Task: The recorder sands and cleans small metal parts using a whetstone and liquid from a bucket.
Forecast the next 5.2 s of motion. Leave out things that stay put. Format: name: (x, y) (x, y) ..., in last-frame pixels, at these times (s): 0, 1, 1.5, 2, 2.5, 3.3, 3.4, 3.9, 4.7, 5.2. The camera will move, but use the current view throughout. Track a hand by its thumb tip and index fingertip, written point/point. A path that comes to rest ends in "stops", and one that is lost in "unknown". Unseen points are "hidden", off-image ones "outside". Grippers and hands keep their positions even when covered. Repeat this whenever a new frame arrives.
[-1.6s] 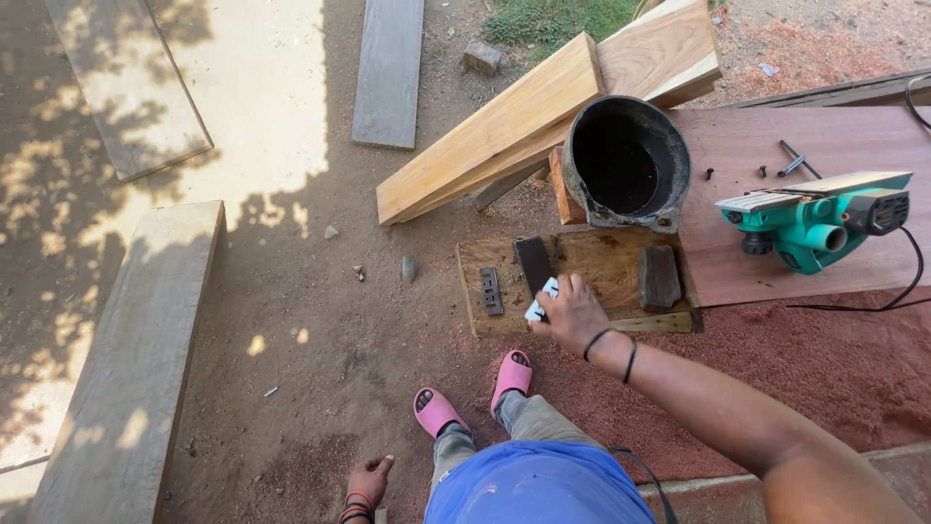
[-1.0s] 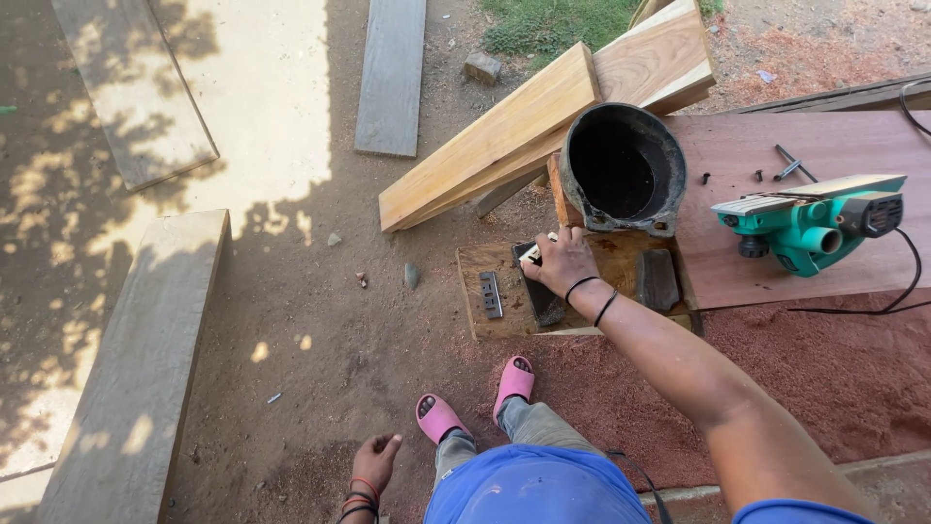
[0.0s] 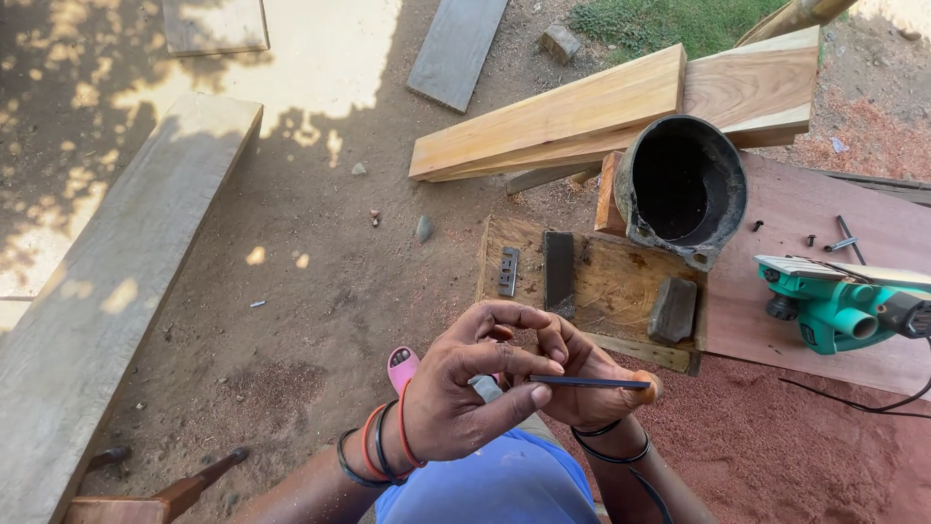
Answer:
slotted metal planer blade: (588, 383) (599, 387) (597, 395) (601, 399) (563, 339) (680, 202) (659, 202) (647, 211) (548, 283) (539, 280)
left hand: (542, 395)/(552, 372) (555, 406)/(567, 381) (572, 412)/(588, 385) (577, 416)/(592, 388) (564, 346)/(568, 332) (636, 202)/(630, 202) (625, 203)/(616, 209) (647, 167)/(644, 153) (343, 398)/(331, 395) (334, 408)/(326, 410)
right hand: (664, 386)/(556, 352) (669, 384)/(567, 363) (670, 399)/(567, 371) (665, 402)/(563, 370) (604, 356)/(554, 332) (682, 210)/(682, 210) (662, 213)/(663, 210) (658, 214)/(649, 205) (552, 295)/(543, 268) (555, 299)/(540, 276)

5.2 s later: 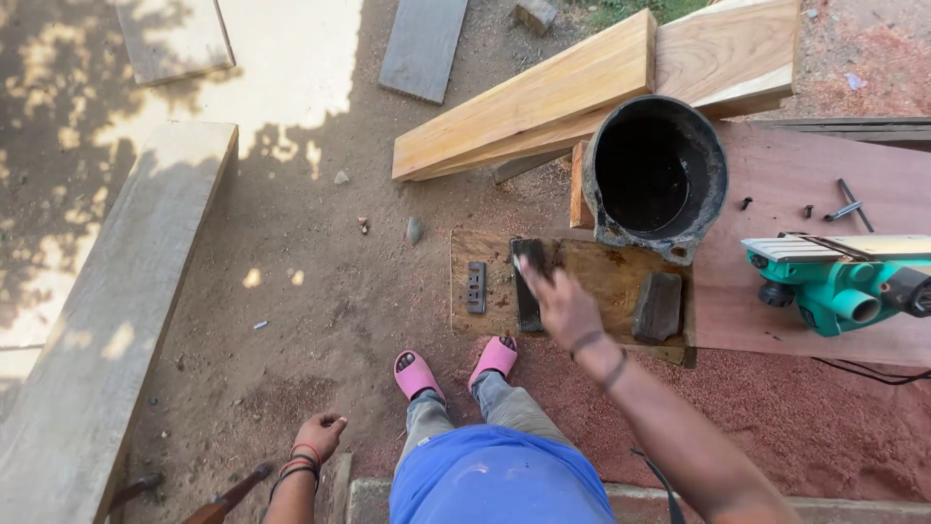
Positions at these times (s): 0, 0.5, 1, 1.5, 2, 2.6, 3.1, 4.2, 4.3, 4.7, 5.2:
slotted metal planer blade: (525, 272) (529, 305) (523, 246) (522, 290) (525, 273) (528, 253) (525, 263) (527, 296) (528, 305) (527, 292) (532, 254)
left hand: (348, 415)/(342, 416) (354, 401)/(353, 403) (359, 408)/(353, 412) (585, 194)/(583, 180) (620, 216)/(613, 214) (521, 269)/(531, 257) (316, 440)/(307, 434) (361, 446)/(358, 446) (358, 444)/(355, 446) (358, 441)/(356, 442) (367, 445)/(362, 446)
right hand: (544, 290)/(525, 268) (541, 317)/(523, 292) (535, 265)/(520, 237) (532, 303)/(517, 273) (538, 282)/(536, 274) (538, 269)/(530, 255) (533, 282)/(523, 261) (540, 308)/(519, 281) (538, 317)/(520, 294) (536, 305)/(521, 279) (543, 267)/(531, 245)

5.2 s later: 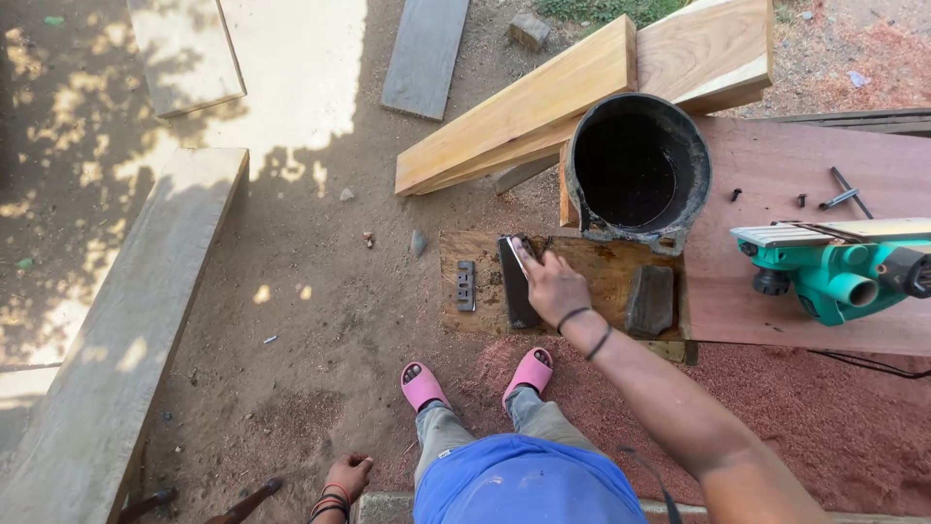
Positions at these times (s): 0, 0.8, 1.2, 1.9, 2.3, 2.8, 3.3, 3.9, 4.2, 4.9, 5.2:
slotted metal planer blade: (521, 258) (525, 306) (522, 315) (518, 316) (513, 305) (509, 251) (524, 308) (520, 259) (520, 276) (510, 280) (515, 311)
left hand: (373, 459)/(369, 461) (375, 449)/(372, 451) (373, 437)/(372, 439) (379, 442)/(376, 442) (378, 439)/(376, 438) (386, 444)/(380, 445) (389, 439)/(384, 440) (392, 444)/(386, 446) (388, 437)/(385, 439) (381, 451)/(379, 452) (379, 454)/(379, 455)
right hand: (532, 270)/(519, 249) (538, 317)/(517, 292) (536, 332)/(514, 306) (526, 318)/(504, 297) (525, 320)/(504, 295) (522, 269)/(507, 248) (535, 321)/(520, 293) (532, 273)/(515, 245) (530, 287)/(514, 263) (523, 301)/(503, 278) (527, 321)/(506, 297)

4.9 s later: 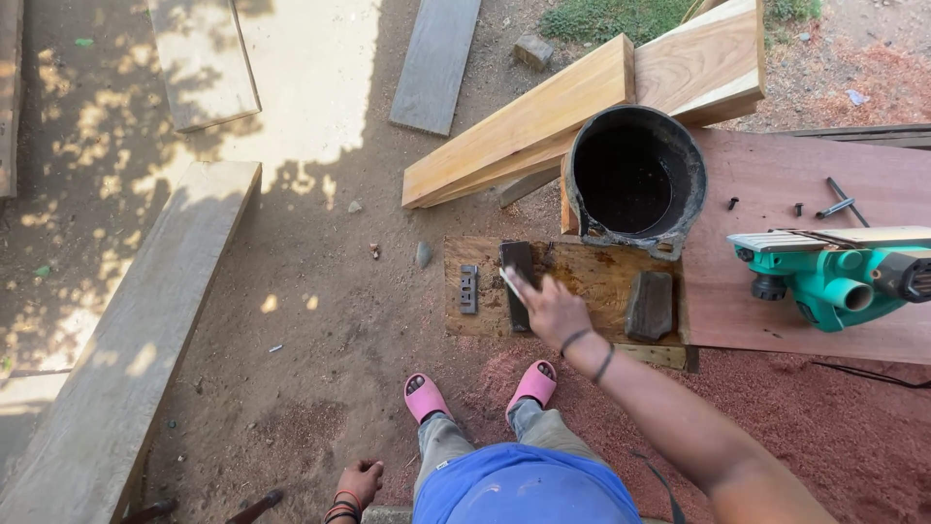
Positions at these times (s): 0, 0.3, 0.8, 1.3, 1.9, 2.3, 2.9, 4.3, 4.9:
slotted metal planer blade: (514, 284) (518, 314) (507, 259) (515, 300) (513, 253) (512, 251) (517, 278) (530, 301) (520, 300)
left hand: (382, 455)/(381, 457) (381, 458)/(380, 460) (390, 448)/(387, 449) (389, 446)/(385, 449) (394, 432)/(389, 435) (397, 436)/(392, 440) (396, 418)/(393, 420) (394, 435)/(392, 437) (394, 441)/(390, 444)
right hand: (526, 305)/(507, 282) (530, 324)/(509, 300) (518, 278)/(503, 252) (527, 301)/(512, 276) (521, 269)/(507, 245) (525, 271)/(510, 245) (526, 292)/(509, 270) (539, 311)/(524, 283) (530, 313)/(510, 288)

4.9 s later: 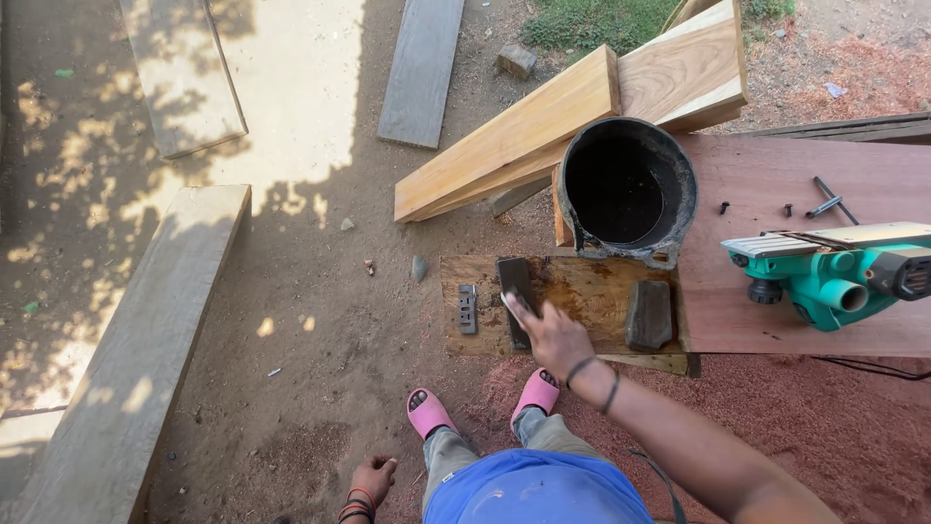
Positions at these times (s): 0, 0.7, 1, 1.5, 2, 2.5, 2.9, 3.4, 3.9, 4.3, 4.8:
slotted metal planer blade: (515, 310) (512, 297) (506, 266) (518, 328) (520, 283) (520, 295) (515, 268) (514, 334) (518, 416) (512, 425) (525, 413)
left hand: (397, 457)/(393, 460) (404, 456)/(400, 460) (405, 458)/(399, 462) (399, 455)/(396, 458) (398, 458)/(395, 461) (399, 459)/(395, 463) (403, 435)/(399, 436) (467, 362)/(458, 330) (487, 410)/(477, 411) (480, 416)/(474, 418) (483, 397)/(480, 381)
right hand: (526, 323)/(505, 299) (521, 304)/(507, 279) (516, 281)/(500, 259) (524, 335)/(505, 311) (527, 297)/(512, 271) (530, 315)/(517, 287) (521, 276)/(509, 251) (527, 345)/(500, 332) (534, 416)/(506, 420) (533, 429)/(501, 432) (541, 406)/(513, 411)

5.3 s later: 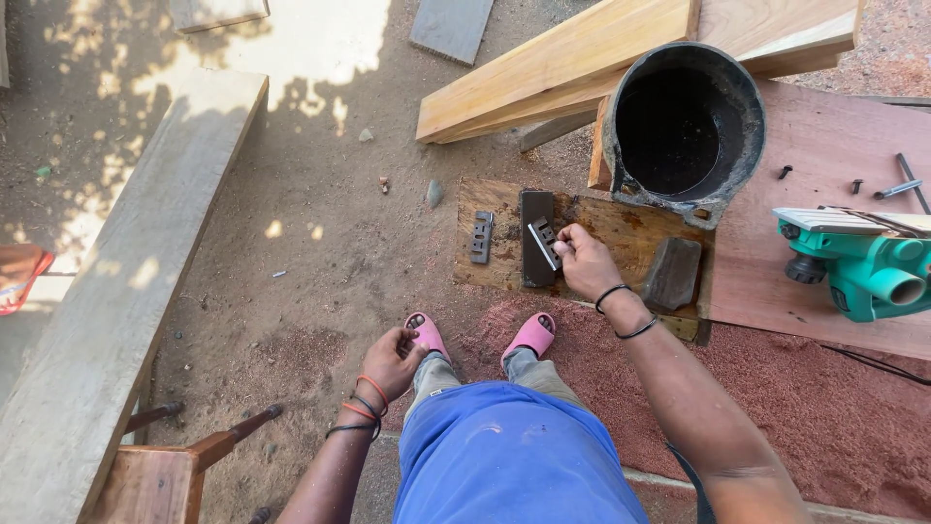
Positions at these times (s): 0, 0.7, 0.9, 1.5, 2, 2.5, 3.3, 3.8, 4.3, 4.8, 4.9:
slotted metal planer blade: (545, 243) (548, 242) (545, 245) (551, 211) (552, 266) (553, 232) (546, 215) (563, 192) (670, 136) (679, 114) (647, 151)
left hand: (426, 346)/(414, 339) (424, 363)/(413, 352) (416, 366)/(406, 358) (392, 379)/(386, 384) (393, 369)/(387, 372) (390, 369)/(387, 375) (394, 381)/(388, 385) (402, 378)/(395, 383) (410, 372)/(400, 377) (453, 299)/(443, 285) (519, 259)/(500, 230)
right hand: (556, 245)/(560, 240) (556, 251)/(537, 226) (565, 259)/(538, 230) (568, 225)/(546, 193) (567, 276)/(546, 240) (575, 250)/(548, 217) (562, 236)/(542, 205) (569, 191)/(567, 155) (674, 132)/(670, 133) (688, 122)/(686, 117) (655, 159)/(654, 154)

